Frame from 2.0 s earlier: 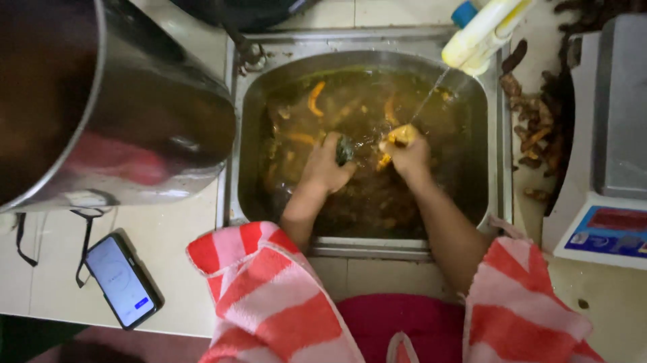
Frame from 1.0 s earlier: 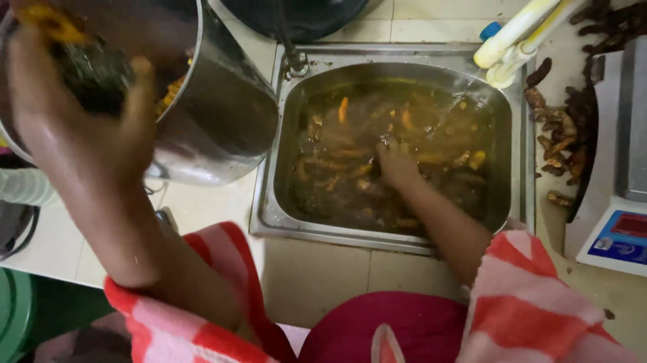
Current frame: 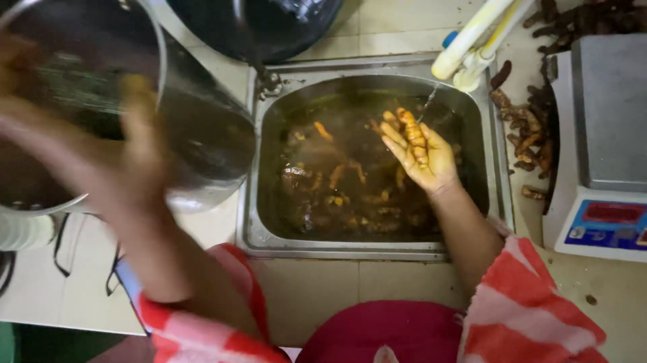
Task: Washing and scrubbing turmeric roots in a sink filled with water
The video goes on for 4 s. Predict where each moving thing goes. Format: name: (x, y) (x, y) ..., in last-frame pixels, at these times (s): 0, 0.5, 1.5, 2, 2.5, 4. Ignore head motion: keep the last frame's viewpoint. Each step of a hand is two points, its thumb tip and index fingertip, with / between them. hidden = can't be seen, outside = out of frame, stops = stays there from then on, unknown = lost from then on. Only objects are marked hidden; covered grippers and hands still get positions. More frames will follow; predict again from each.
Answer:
steel wool scrubber: (81, 89) (264, 126) (416, 157) (414, 142) (371, 147) (361, 171)
thick turmeric root: (413, 135) (404, 168) (406, 139) (409, 148) (413, 157) (371, 138)
left hand: (128, 86)/outside (410, 124)/(397, 117) (414, 164)/(409, 154) (409, 151)/(402, 131) (383, 149)/(370, 145) (377, 174)/(364, 149)
right hand: (421, 124)/(400, 111) (403, 150)/(399, 157) (408, 144)/(398, 139) (402, 146)/(402, 138) (411, 136)/(398, 134) (385, 135)/(363, 131)

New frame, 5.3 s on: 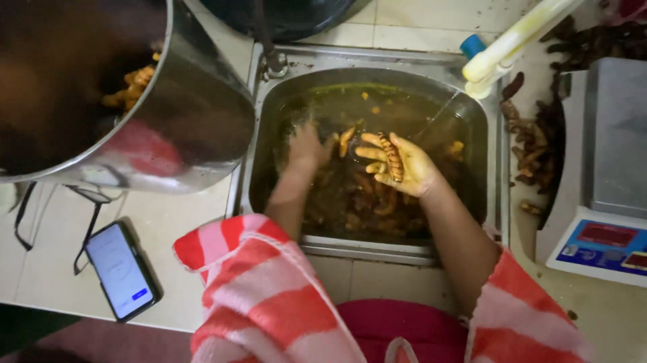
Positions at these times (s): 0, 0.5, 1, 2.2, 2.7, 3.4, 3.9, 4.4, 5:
steel wool scrubber: hidden (402, 148) (388, 127) (425, 155) (402, 140) (394, 121) (397, 120) (371, 141) (423, 158)
long ridged turmeric root: (391, 157) (394, 160) (397, 162) hidden (422, 149) (401, 165) (403, 167) (415, 153) (410, 154)
left hand: (334, 143)/(319, 127) (407, 156)/(401, 140) (395, 137)/(382, 123) (421, 156)/(415, 140) (408, 152)/(395, 142) (405, 129)/(390, 120) (404, 130)/(389, 120) (383, 149)/(371, 141) (419, 163)/(418, 140)
right hand: (391, 136)/(364, 138) (397, 142)/(396, 150) (397, 132)/(396, 152) (403, 138)/(398, 142) (422, 128)/(410, 125) (401, 141)/(394, 139) (402, 136)/(398, 139) (418, 131)/(408, 129) (408, 139)/(405, 159)

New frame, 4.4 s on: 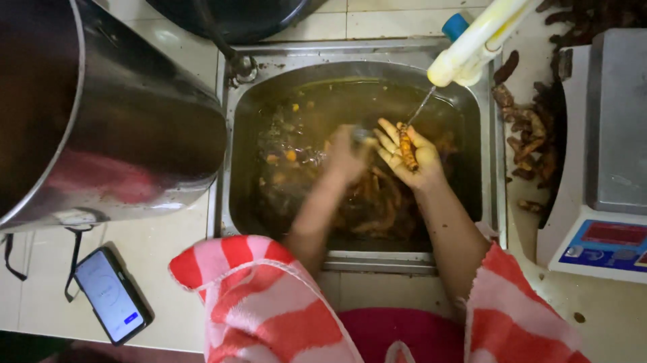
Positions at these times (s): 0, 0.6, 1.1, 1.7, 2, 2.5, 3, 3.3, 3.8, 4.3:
steel wool scrubber: (360, 136) (414, 152) (393, 141) (369, 129) (399, 151) (399, 152) (369, 133) (376, 135) (386, 134) (361, 136)
left hand: (373, 144)/(361, 135) (411, 158)/(408, 133) (339, 143)/(328, 126) (382, 133)/(367, 133) (400, 160)/(388, 148) (396, 159)/(391, 149) (386, 133)/(373, 132) (378, 138)/(365, 128) (396, 137)/(381, 129) (368, 121)/(360, 130)
right hand: (408, 123)/(397, 121) (399, 131)/(397, 153) (395, 127)/(383, 125) (418, 134)/(410, 134) (414, 132)/(407, 138) (409, 132)/(400, 137) (417, 129)/(410, 134) (439, 126)/(423, 140) (456, 123)/(438, 143) (452, 128)/(436, 146)

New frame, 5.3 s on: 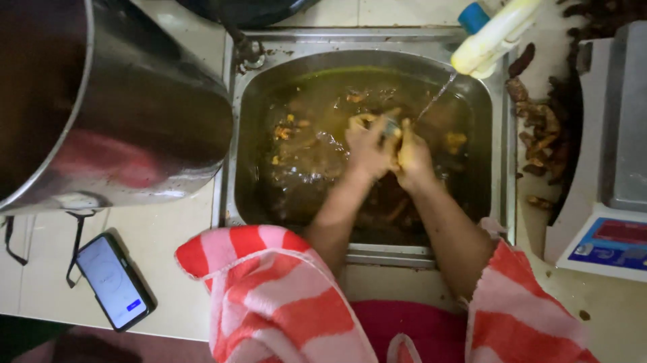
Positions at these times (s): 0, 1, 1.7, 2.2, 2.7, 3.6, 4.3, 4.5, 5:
steel wool scrubber: (389, 127) (406, 154) (381, 126) (338, 147) (409, 148) (393, 121) (398, 141) (398, 141) (335, 142)
long ridged turmeric root: (400, 153) (395, 123) (390, 159) (397, 147) (403, 131) (399, 155) (396, 152) stops
left hand: (394, 129)/(392, 112) (398, 155)/(399, 139) (380, 133)/(375, 128) (345, 156)/(339, 146) (405, 157)/(398, 143) (391, 144)/(374, 109) (391, 147)/(385, 136) (387, 142)/(380, 121) (349, 165)/(348, 148)
right hand: (405, 124)/(392, 136) (407, 126)/(389, 123) (408, 117)/(371, 128) (404, 118)/(377, 124) (397, 119)/(379, 125) (391, 132)/(380, 111) (432, 115)/(380, 112) (433, 115)/(381, 108) (379, 152)/(391, 134)

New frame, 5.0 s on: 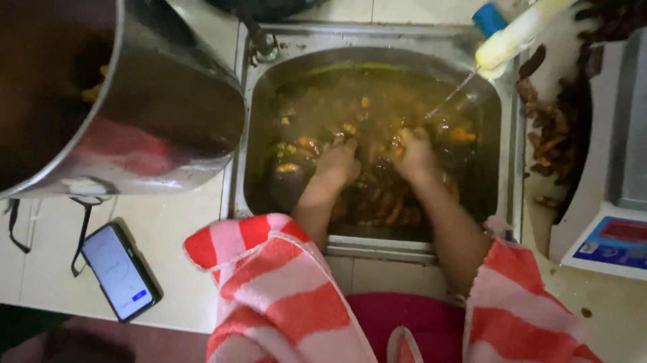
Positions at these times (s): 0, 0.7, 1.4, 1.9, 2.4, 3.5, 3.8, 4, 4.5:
steel wool scrubber: (344, 139) (350, 121) (315, 152) (318, 155) (383, 151) (319, 127) (369, 109) (411, 119) (333, 128)
long ridged turmeric root: (399, 149) (385, 160) (209, 44) (163, 60) hidden hidden hidden hidden hidden
stubby ridged turmeric root: hidden hidden hidden hidden (399, 159) (404, 125) (401, 133) (408, 155) (399, 133)
left hand: (357, 162)/(356, 146) (354, 137)/(350, 120) (321, 161)/(311, 147) (324, 163)/(315, 150) (380, 161)/(380, 145) (333, 143)/(324, 123) (382, 125)/(367, 109) (407, 132)/(401, 113) (347, 139)/(335, 122)
right hand: (387, 150)/(399, 133) (389, 182)/(381, 156) (173, 99)/(156, 35) (371, 148)/(345, 141) (392, 159)/(396, 162) (410, 127)/(405, 148) (405, 138)/(400, 130) (401, 145)/(399, 135) (407, 137)/(399, 137)

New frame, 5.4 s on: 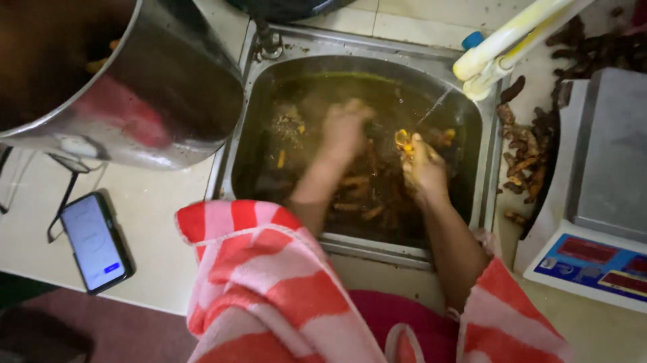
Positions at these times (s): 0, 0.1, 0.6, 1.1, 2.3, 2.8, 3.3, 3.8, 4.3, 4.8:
steel wool scrubber: (366, 122) (371, 121) (401, 150) (395, 152) (388, 146) (392, 161) (363, 134) (349, 134) (377, 121) (362, 120)
stubby ridged turmeric root: (404, 145) (408, 149) (406, 166) (400, 172) (392, 160) (393, 156) (394, 152) (397, 148) (392, 148) (401, 148)
left hand: (368, 126)/(379, 121) (366, 125)/(375, 118) (390, 150)/(403, 147) (385, 159)/(391, 145) (375, 144)/(387, 137) (387, 149)/(396, 149) (365, 143)/(372, 139) (347, 145)/(351, 129) (380, 121)/(372, 117) (364, 129)/(355, 122)
right hand: (415, 139)/(405, 154) (419, 137)/(409, 155) (399, 153)/(402, 154) (408, 142)/(396, 158) (403, 144)/(396, 165) (406, 147)/(397, 155) (400, 141)/(392, 152) (408, 140)/(396, 146) (406, 139)/(395, 146) (410, 132)/(400, 139)

